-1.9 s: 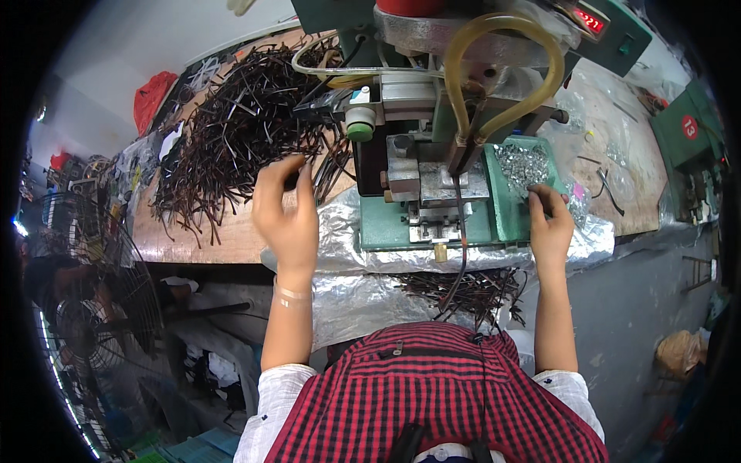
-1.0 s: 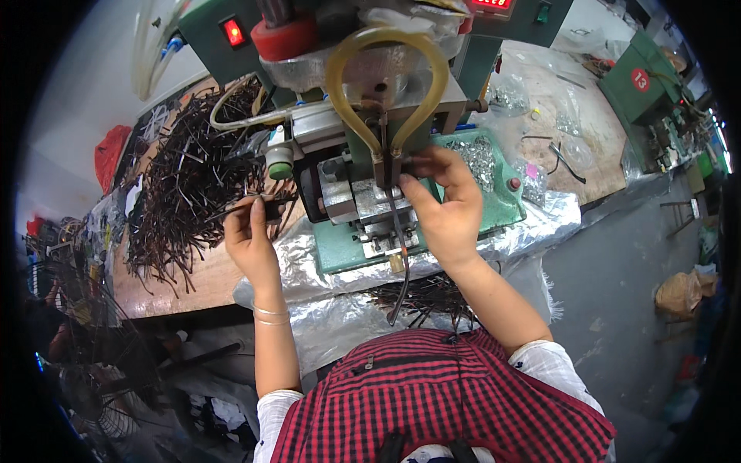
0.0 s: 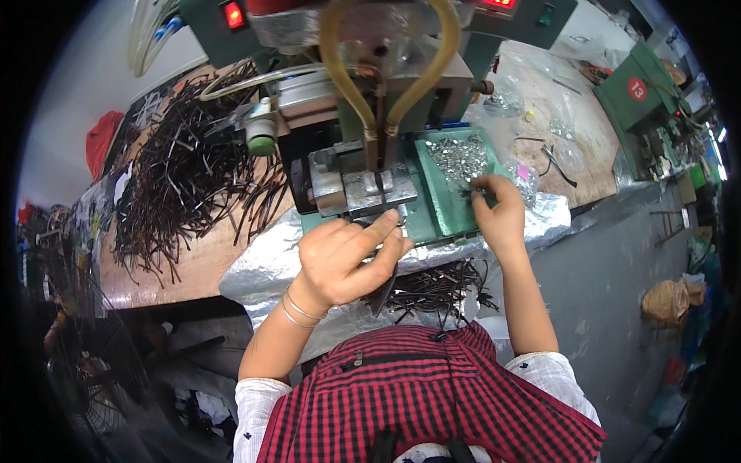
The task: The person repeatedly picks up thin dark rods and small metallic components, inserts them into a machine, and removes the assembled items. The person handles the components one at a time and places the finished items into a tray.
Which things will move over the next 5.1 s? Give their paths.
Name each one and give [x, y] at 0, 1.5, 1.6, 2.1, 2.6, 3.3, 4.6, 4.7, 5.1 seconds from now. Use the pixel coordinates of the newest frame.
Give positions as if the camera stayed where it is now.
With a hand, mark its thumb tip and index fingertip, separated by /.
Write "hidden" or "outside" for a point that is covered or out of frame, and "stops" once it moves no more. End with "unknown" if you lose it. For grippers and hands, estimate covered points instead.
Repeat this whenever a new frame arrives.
thin dark curved rod: [391, 245] [419, 213] [419, 213] hidden hidden hidden hidden hidden hidden
thin dark curved rod: hidden [272, 192] [275, 161] [417, 236] [401, 245] [407, 245] hidden hidden hidden
thin dark curved rod: hidden hidden hidden hidden hidden hidden [358, 253] [394, 250] [392, 253]
left hand: [403, 242]/[396, 240] [277, 185]/[272, 180] [269, 177]/[276, 185] [406, 245]/[397, 234] [404, 236]/[398, 230] [212, 211]/[213, 200] [375, 251]/[367, 239] [404, 238]/[396, 233] [399, 236]/[397, 227]
right hand: [480, 195]/[477, 183] [420, 164]/[430, 138] [418, 166]/[431, 135] [459, 188]/[462, 156] [475, 202]/[475, 194] [456, 192]/[459, 188] [392, 209]/[400, 145] [431, 182]/[438, 133] [486, 205]/[486, 194]

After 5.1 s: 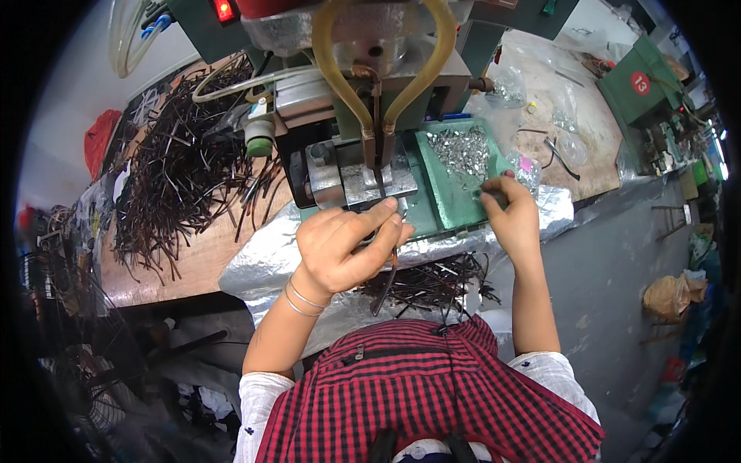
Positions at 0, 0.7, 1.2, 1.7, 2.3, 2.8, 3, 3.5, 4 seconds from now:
thin dark curved rod: hidden hidden [249, 185] [255, 192] [393, 245] stops
small silver metal component: hidden [466, 172] [448, 173] [373, 165] hidden hidden hidden hidden hidden
small silver metal component: hidden hidden hidden hidden hidden hidden hidden [477, 189] [380, 166]
left hand: [400, 228]/[398, 220] [260, 203]/[256, 198] [258, 180]/[257, 178] [263, 204]/[248, 199] [399, 234]/[391, 237] [266, 218]/[256, 211] [252, 172]/[248, 167] [252, 179]/[245, 180] [250, 184]/[249, 180]
right hand: [488, 197]/[488, 185] [475, 180]/[472, 172] [456, 182]/[455, 171] [382, 171]/[404, 122] [489, 175]/[491, 155] [483, 194]/[487, 191] [476, 185]/[475, 176] [485, 197]/[481, 187] [386, 170]/[406, 129]

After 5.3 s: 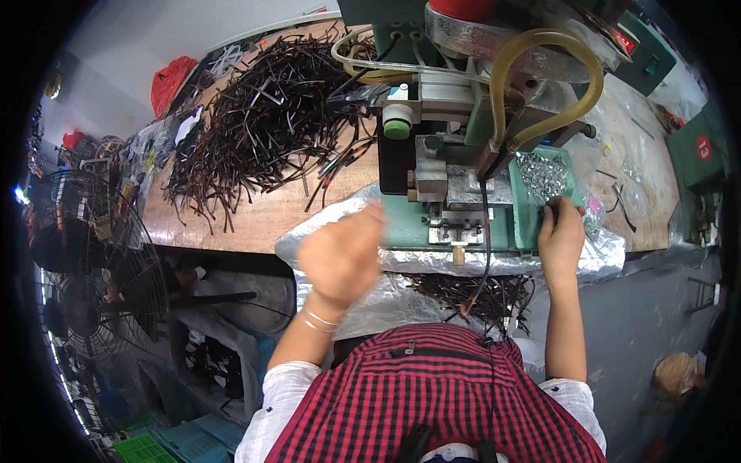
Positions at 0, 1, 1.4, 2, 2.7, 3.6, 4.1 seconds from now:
thin dark curved rod: hidden [331, 169] [425, 244] [461, 248] [486, 242] hidden hidden
thin dark curved rod: hidden hidden hidden hidden hidden [314, 191] [457, 247]
left hand: [373, 223]/[376, 211] [339, 158]/[344, 165] [453, 243]/[459, 232] [480, 236]/[485, 230] [306, 185]/[304, 183] [352, 183]/[347, 178] [478, 232]/[479, 231]
right hand: [549, 210]/[551, 205] [487, 176]/[514, 143] [487, 210]/[511, 149] [547, 218]/[551, 211] [552, 213]/[553, 204] [477, 182]/[511, 138] [567, 207]/[564, 187]

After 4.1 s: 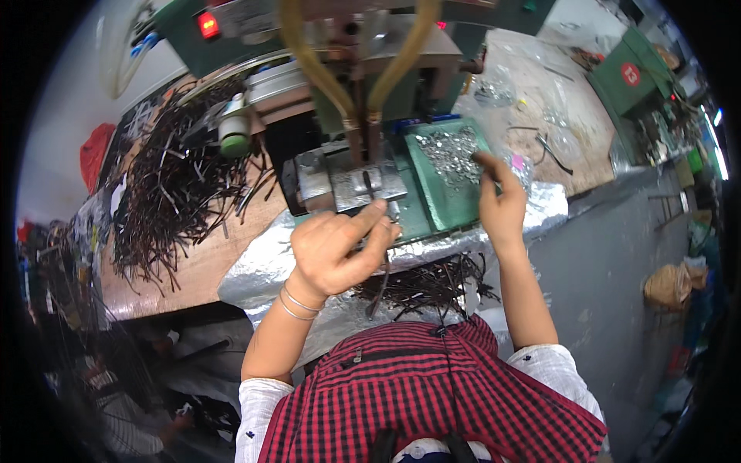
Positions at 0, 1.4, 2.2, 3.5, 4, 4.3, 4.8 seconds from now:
thin dark curved rod: hidden [240, 190] [284, 210] [385, 247] [385, 247] [385, 247] hidden
thin dark curved rod: hidden hidden hidden hidden [238, 192] [225, 203] [386, 244]
small silver metal component: hidden hidden hidden [471, 188] [411, 171] [377, 167] hidden
left hand: [389, 227]/[384, 227] [237, 189]/[235, 178] [314, 201]/[302, 197] [246, 188]/[245, 187] [246, 185]/[245, 182] [246, 192]/[246, 188] [389, 235]/[385, 233]
right hand: [487, 175]/[478, 157] [473, 193]/[473, 182] [384, 209]/[391, 135] [476, 192]/[475, 186] [423, 180]/[421, 169] [378, 171]/[394, 136] [469, 152]/[476, 118]

